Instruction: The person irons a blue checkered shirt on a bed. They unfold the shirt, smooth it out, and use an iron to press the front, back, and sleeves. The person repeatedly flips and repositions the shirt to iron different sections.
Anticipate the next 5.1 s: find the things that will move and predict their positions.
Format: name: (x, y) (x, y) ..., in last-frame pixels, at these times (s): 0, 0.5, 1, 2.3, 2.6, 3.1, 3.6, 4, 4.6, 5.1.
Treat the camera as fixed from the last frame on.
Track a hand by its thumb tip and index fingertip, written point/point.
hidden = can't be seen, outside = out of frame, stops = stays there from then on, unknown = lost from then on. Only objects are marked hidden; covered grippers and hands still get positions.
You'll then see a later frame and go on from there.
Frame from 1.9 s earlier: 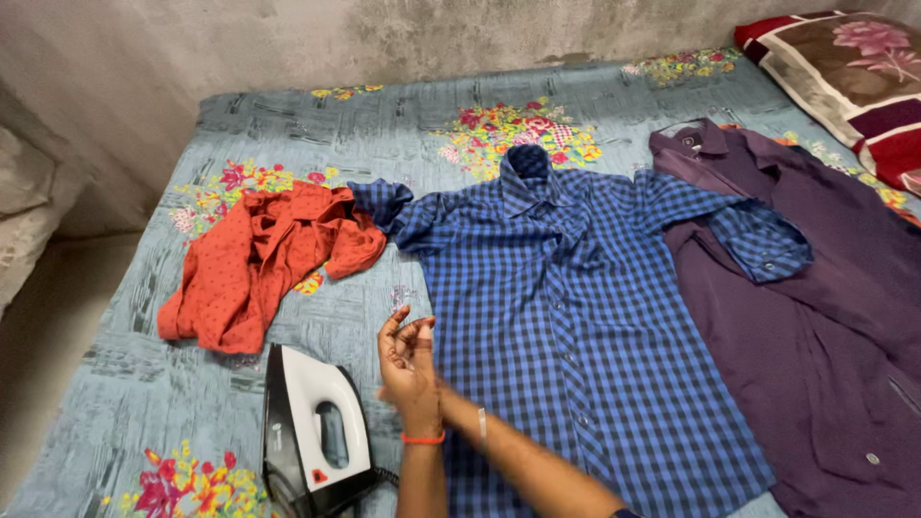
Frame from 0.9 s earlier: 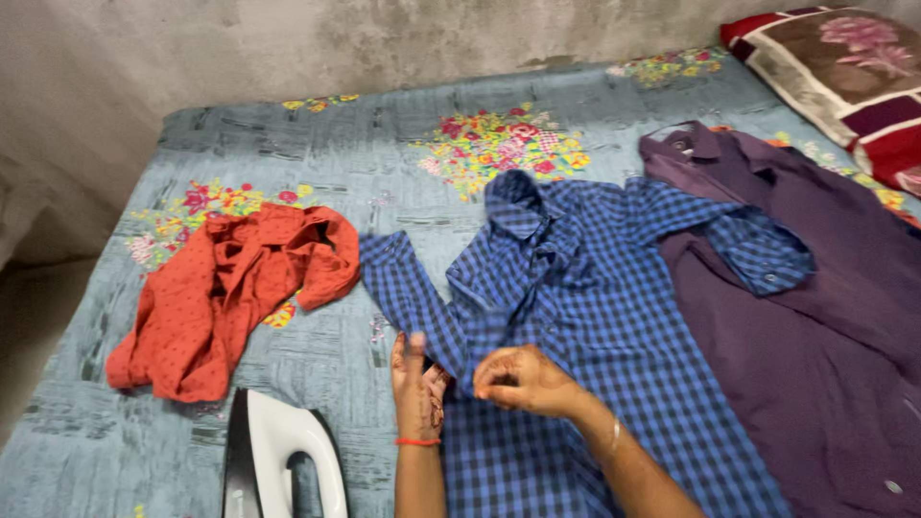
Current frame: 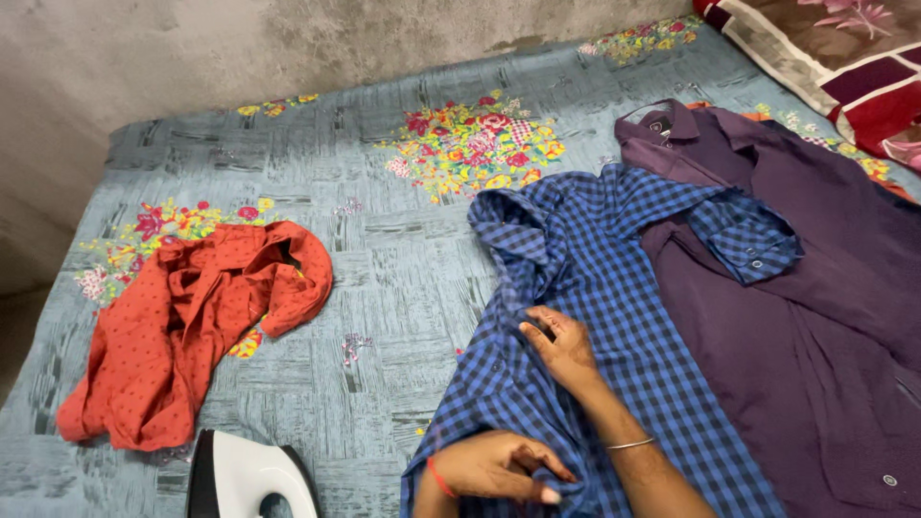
blue checkered shirt: (590, 345) (590, 358) (585, 356) (536, 423) (526, 416) (476, 277) (470, 309) (471, 303) (466, 317) (465, 313)
left hand: (548, 501)/(563, 487) (441, 368)/(452, 366) (399, 362)/(401, 355) (256, 413)/(286, 366) (202, 493)/(177, 422) (344, 218)/(317, 220) (422, 347)/(367, 331) (406, 392)/(400, 400) (429, 430)/(432, 418) (445, 469)/(445, 451)
right hand: (520, 324)/(526, 310) (519, 326)/(513, 329) (506, 394)/(499, 367) (636, 324)/(631, 314) (713, 288)/(711, 277) (552, 121)/(566, 105) (578, 315)/(573, 287) (681, 214)/(677, 207) (516, 426)/(532, 404) (528, 460)/(529, 443)

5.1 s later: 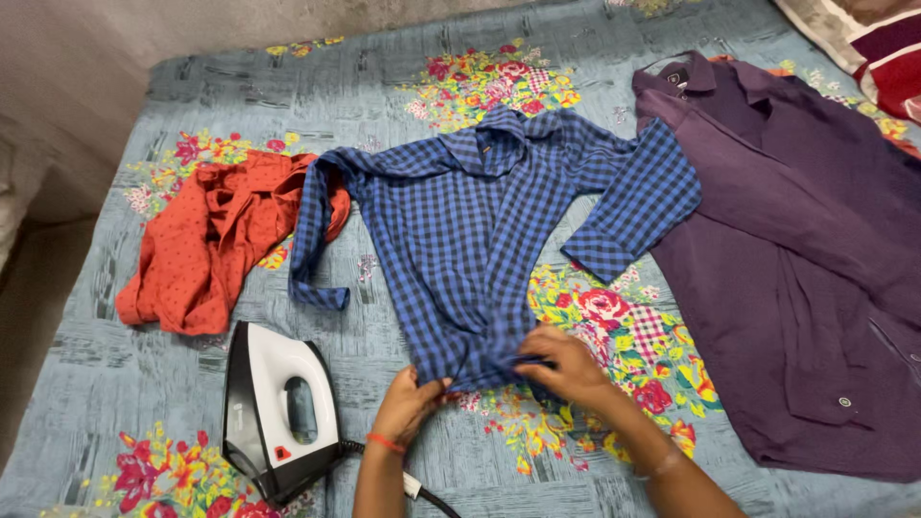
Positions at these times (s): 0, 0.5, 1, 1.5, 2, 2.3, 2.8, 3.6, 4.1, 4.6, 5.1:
blue checkered shirt: (472, 245) (486, 266) (493, 269) (491, 272) (490, 265) (490, 270) (488, 278) (492, 281) (489, 281) (489, 287) (497, 288)
left hand: (444, 379)/(445, 365) (397, 411)/(398, 400) (429, 442)/(411, 437) (492, 423)/(494, 404) (500, 393)/(494, 381) (517, 437)/(508, 424) (541, 447)/(534, 418) (516, 425)/(532, 390) (519, 433)/(509, 403) (452, 464)/(451, 439) (404, 412)/(396, 379)
right hand: (520, 374)/(522, 360) (681, 362)/(681, 340) (644, 364)/(668, 339) (585, 424)/(578, 392) (589, 383)/(579, 364) (599, 382)/(583, 359) (597, 400)/(599, 394) (564, 406)/(579, 391) (550, 459)/(554, 438) (623, 440)/(613, 422) (675, 387)/(663, 359)

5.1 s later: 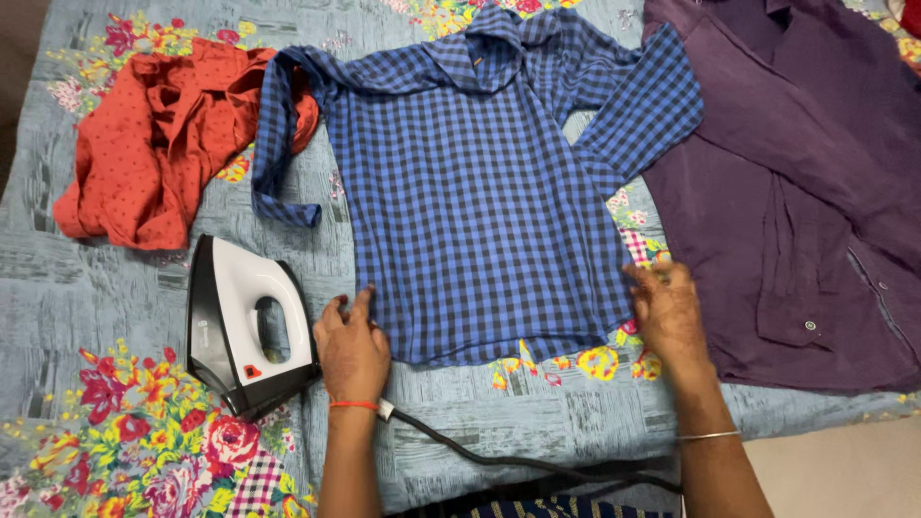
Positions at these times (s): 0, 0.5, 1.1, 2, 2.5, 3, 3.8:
left hand: (374, 324)/(364, 291) (405, 345)/(393, 319) (458, 392)/(454, 376) (473, 382)/(460, 295) (571, 227)/(561, 171) (577, 249)/(572, 186) (582, 259)/(575, 200)
right hand: (644, 300)/(635, 273) (602, 325)/(602, 305) (577, 376)/(573, 364) (632, 308)/(640, 291) (606, 184)/(611, 155) (801, 26)/outside (607, 21)/outside

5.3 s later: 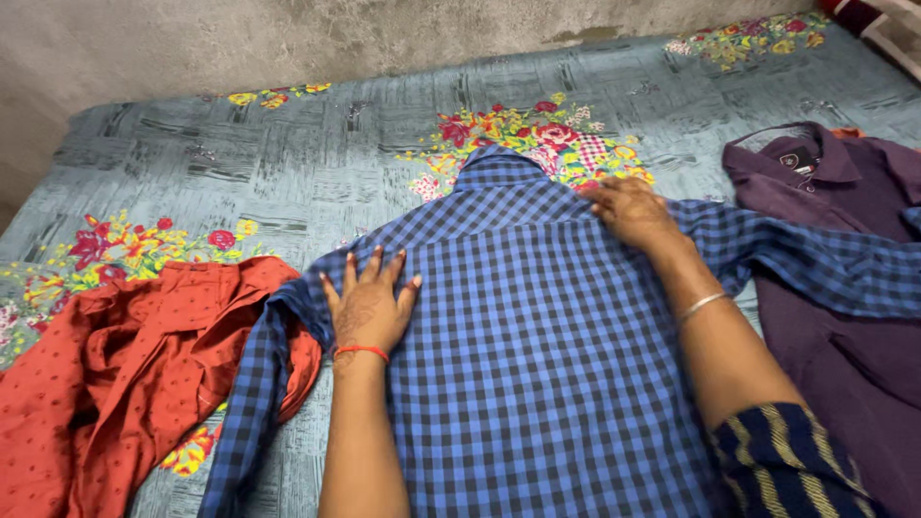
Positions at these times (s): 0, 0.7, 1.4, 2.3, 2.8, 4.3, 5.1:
blue checkered shirt: (525, 367) (538, 368) (537, 372) (553, 442) (564, 458) (567, 450) (567, 450)
left hand: (414, 280)/(398, 245) (457, 289)/(424, 244) (454, 287)/(421, 244) outside outside outside outside
right hand: (601, 203)/(592, 185) (604, 223)/(615, 185) (603, 287)/(629, 235) outside outside outside outside/(707, 514)

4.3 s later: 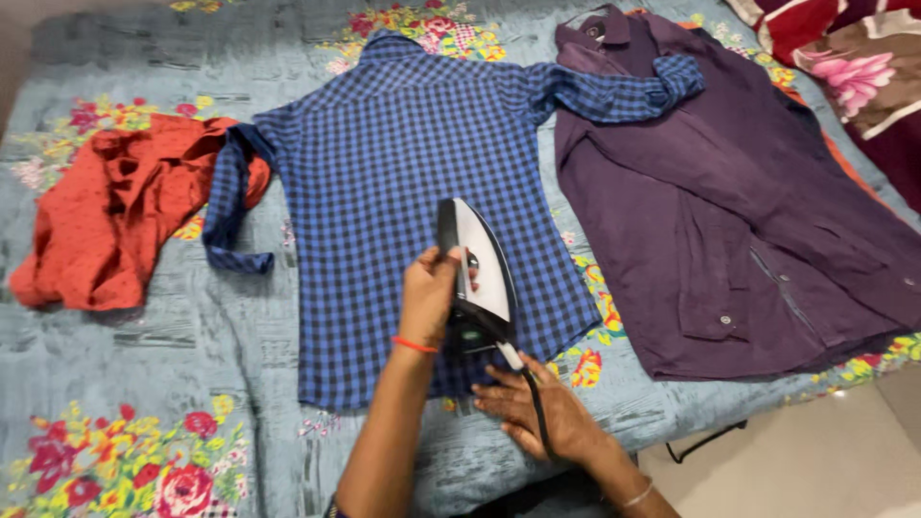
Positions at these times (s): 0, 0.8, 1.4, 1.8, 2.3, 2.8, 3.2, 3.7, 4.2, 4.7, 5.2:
white and black iron: (478, 276) (488, 280) (552, 345) (430, 364) (469, 382) (500, 280) (443, 257) (422, 155) (413, 254) (358, 197) (334, 138)
left hand: (460, 245)/(467, 248) (496, 388)/(457, 322) (489, 430)/(495, 403) (336, 383)/(302, 364) (305, 379)/(263, 357) (402, 354)/(363, 310) (425, 286)/(385, 250) (444, 302)/(394, 256) (384, 268)/(323, 254) (381, 267)/(331, 257) (389, 271)/(326, 260)
right hand: (508, 428)/(483, 405) (481, 283)/(508, 243) (595, 339)/(550, 297) (434, 365)/(417, 330) (495, 374)/(471, 347) (514, 272)/(522, 240) (446, 248)/(467, 227) (427, 136)/(434, 117) (412, 258)/(410, 222) (342, 182)/(357, 169) (323, 119)/(335, 122)

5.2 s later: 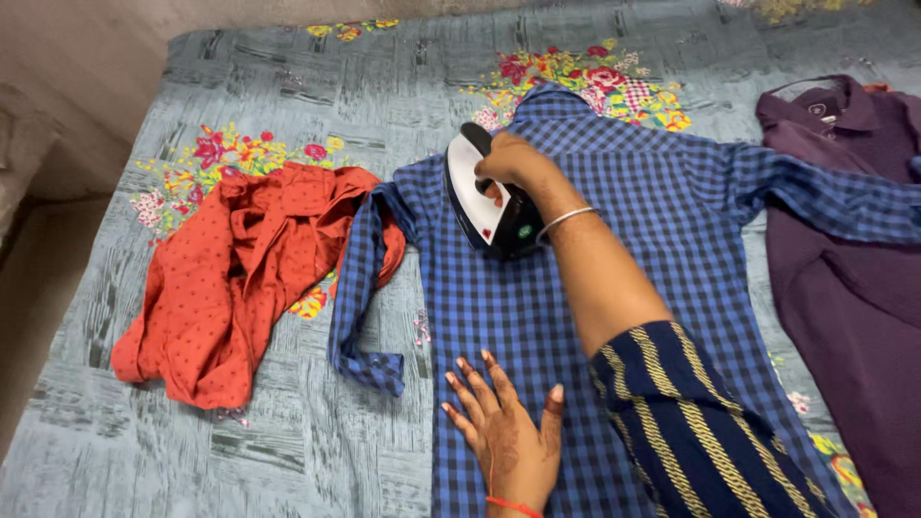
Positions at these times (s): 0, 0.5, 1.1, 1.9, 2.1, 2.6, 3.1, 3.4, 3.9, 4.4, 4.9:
white and black iron: (489, 194) (561, 438) (686, 406) (642, 200) (701, 212) (708, 198) (790, 381) outside (788, 383) (765, 347) outside
left hand: (558, 387)/(479, 356) (510, 429)/(441, 361) (617, 416)/(565, 352) (626, 429)/(573, 356) (628, 427)/(573, 354) (631, 423)/(581, 351) outside/(683, 417) outside outside outside (613, 516)/(636, 453)
right hand: (482, 172)/(493, 175) (557, 442)/(558, 402) (685, 400)/(708, 376) (639, 177)/(661, 169) (703, 187)/(727, 178) (706, 174)/(725, 172) (797, 374)/(808, 350) outside/(869, 478) (790, 370)/(804, 347) (776, 347)/(773, 309) outside/(783, 490)

